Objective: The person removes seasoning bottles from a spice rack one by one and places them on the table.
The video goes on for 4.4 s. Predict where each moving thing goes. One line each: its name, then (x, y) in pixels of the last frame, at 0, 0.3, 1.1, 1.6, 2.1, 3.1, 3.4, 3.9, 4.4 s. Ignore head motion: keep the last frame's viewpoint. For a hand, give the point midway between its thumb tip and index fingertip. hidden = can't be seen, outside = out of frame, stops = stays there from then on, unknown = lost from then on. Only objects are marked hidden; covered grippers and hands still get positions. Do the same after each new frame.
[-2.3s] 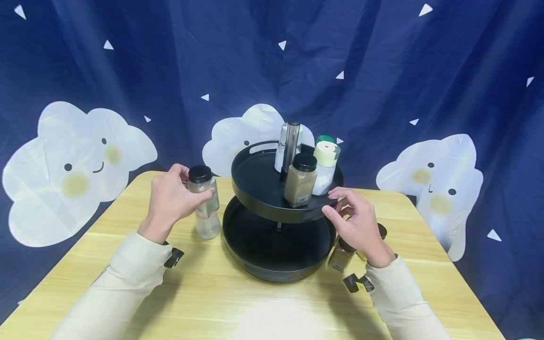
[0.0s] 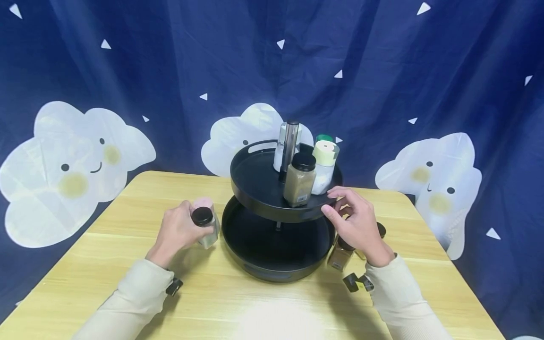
black-lidded jar of pale grey seasoning: (205, 228) (207, 230) (209, 237) (209, 236) (208, 237) (208, 243) (208, 243) hidden hidden
black-lidded jar of tan spice: (299, 180) (299, 180) (299, 180) (299, 180) (299, 180) (299, 180) (299, 180) (299, 180) (278, 182)
left hand: (200, 224) (202, 224) (205, 230) (205, 228) (204, 228) (220, 186) (246, 176) (269, 168) (272, 165)
right hand: (326, 204) (325, 203) (325, 202) (326, 203) (325, 203) (317, 209) (307, 212) (293, 214) (291, 213)

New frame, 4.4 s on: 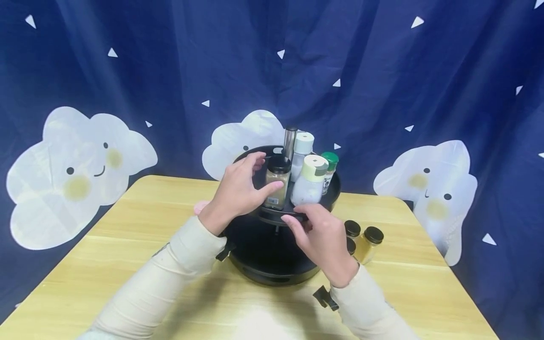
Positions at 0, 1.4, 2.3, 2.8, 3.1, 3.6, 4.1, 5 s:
black-lidded jar of tan spice: (277, 183) (278, 182) (278, 183) (277, 182) (274, 180) (266, 177) (256, 171) (240, 165)
left hand: (271, 169) (279, 174) (279, 174) (278, 173) (274, 172) (266, 169) (257, 163) (239, 157)
right hand: (289, 215) (323, 209) stops

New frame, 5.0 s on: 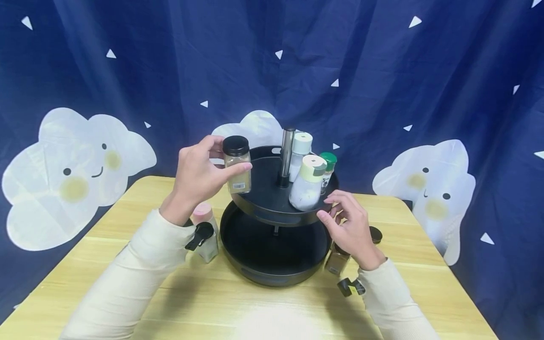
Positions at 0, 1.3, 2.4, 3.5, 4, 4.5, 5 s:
black-lidded jar of tan spice: (237, 165) (210, 172) (191, 186) (177, 200) (177, 206) (177, 212) (179, 217)
left hand: (237, 157) (205, 162) (186, 175) (172, 190) (171, 198) (172, 206) (175, 211)

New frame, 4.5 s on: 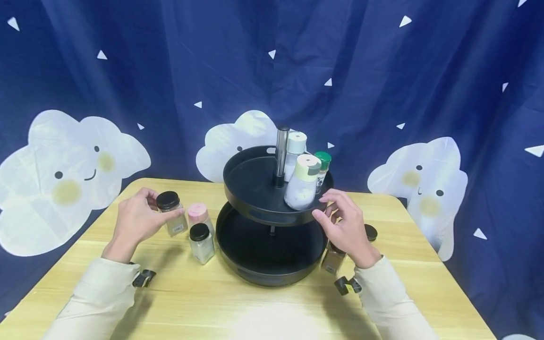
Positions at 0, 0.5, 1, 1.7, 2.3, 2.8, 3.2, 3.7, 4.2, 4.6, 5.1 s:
black-lidded jar of tan spice: (173, 213) (175, 219) (176, 225) (179, 232) (180, 234) (180, 235) (180, 236) (179, 238) stops
left hand: (167, 207) (170, 212) (171, 219) (174, 226) (176, 228) (176, 229) (175, 232) (176, 232) (175, 233) (168, 213) (256, 210)

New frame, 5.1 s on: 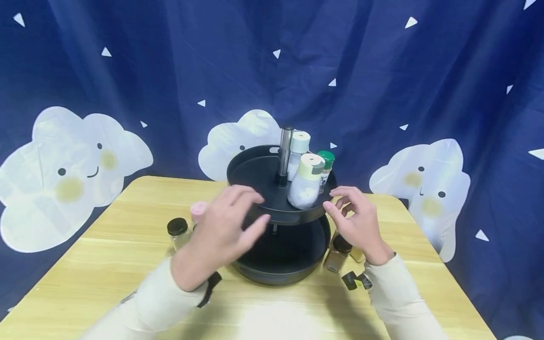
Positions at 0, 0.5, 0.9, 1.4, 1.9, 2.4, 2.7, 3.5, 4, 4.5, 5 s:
white shaker with pale blue cap: (298, 153) (298, 153) (298, 153) (298, 153) (298, 153) (298, 153) (298, 153) (299, 174) stops
left hand: (261, 208) (314, 219) (309, 218) (284, 222) (242, 206) (234, 195) stops
right hand: (328, 200) (339, 193) (342, 192) (347, 192) (347, 192) (338, 187) (329, 179) (307, 166) stops

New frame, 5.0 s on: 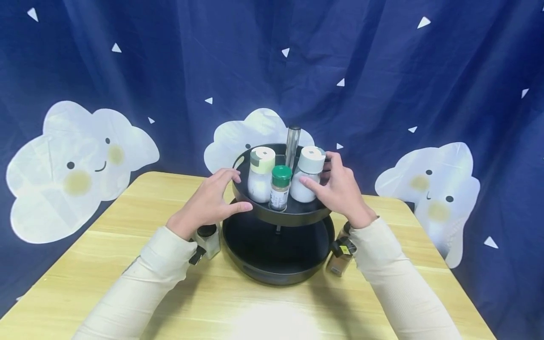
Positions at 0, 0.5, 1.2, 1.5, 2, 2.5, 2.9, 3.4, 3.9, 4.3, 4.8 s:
white shaker with pale blue cap: (307, 175) (308, 175) (312, 174) (314, 173) (320, 168) (327, 164) (331, 162) (339, 160) (350, 160) (361, 164) (370, 171)
right hand: (310, 167) (311, 167) (314, 167) (318, 165) (325, 160) (333, 155) (338, 152) (347, 149) (359, 150) (369, 153) (380, 160)

